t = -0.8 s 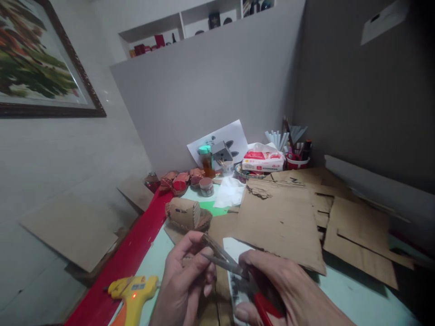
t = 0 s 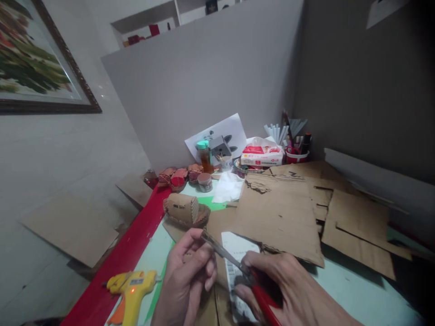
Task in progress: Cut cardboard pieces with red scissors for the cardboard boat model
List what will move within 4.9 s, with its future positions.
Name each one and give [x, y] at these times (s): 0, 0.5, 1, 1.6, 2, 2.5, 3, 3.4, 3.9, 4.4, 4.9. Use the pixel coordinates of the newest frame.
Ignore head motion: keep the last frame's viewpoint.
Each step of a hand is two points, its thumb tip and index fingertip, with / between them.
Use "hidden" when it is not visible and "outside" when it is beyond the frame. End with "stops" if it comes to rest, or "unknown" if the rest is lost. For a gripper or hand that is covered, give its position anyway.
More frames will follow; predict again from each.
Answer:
red-handled scissors: [250, 276] [250, 277] [250, 277] [263, 268] [269, 253] [271, 257] [267, 260] [264, 262] [251, 271] [249, 270] [254, 275]
small cardboard strip: [211, 244] [214, 248] [218, 249] [228, 257] [225, 261] [244, 272] [234, 264] [211, 243] [210, 242] [210, 242] [211, 248]
left hand: [213, 244]/[205, 238] [219, 243]/[211, 244] [225, 245]/[217, 252] [226, 251]/[222, 253] [227, 262]/[225, 265] [247, 269]/[237, 276] [238, 256]/[235, 271] [215, 240]/[215, 246] [217, 243]/[217, 253] [217, 242]/[215, 246] [219, 245]/[218, 255]

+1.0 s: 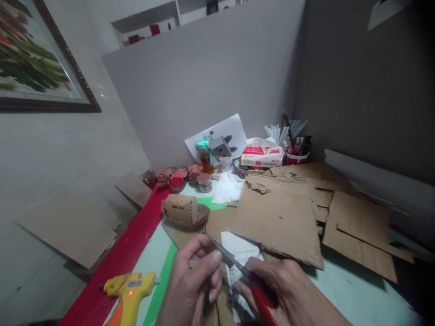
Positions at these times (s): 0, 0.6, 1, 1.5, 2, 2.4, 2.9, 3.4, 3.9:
red-handled scissors: [250, 279] [263, 270] [270, 254] [272, 259] [268, 262] [265, 264] [251, 273] [250, 271] [254, 277]
small cardboard strip: [218, 250] [228, 258] [226, 262] [245, 274] [235, 266] [211, 244] [210, 243] [210, 243] [211, 248]
left hand: [225, 246]/[217, 253] [227, 252]/[223, 254] [228, 263]/[225, 267] [248, 271]/[237, 278] [238, 257]/[236, 273] [215, 241]/[215, 247] [217, 243]/[217, 254] [218, 243]/[216, 247] [220, 246]/[219, 256]
right hand: [237, 281]/[244, 295] [238, 267]/[254, 289] [242, 257]/[256, 280] [242, 263]/[258, 283] unknown

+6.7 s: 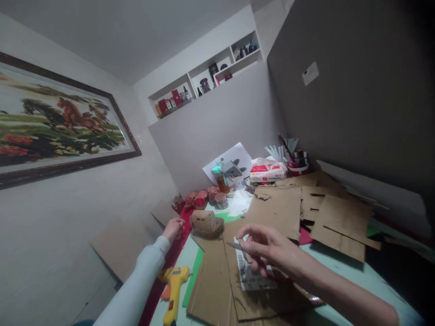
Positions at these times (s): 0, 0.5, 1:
right hand: [235, 244]/[238, 240] [236, 250]/[237, 244] [237, 256]/[235, 244]

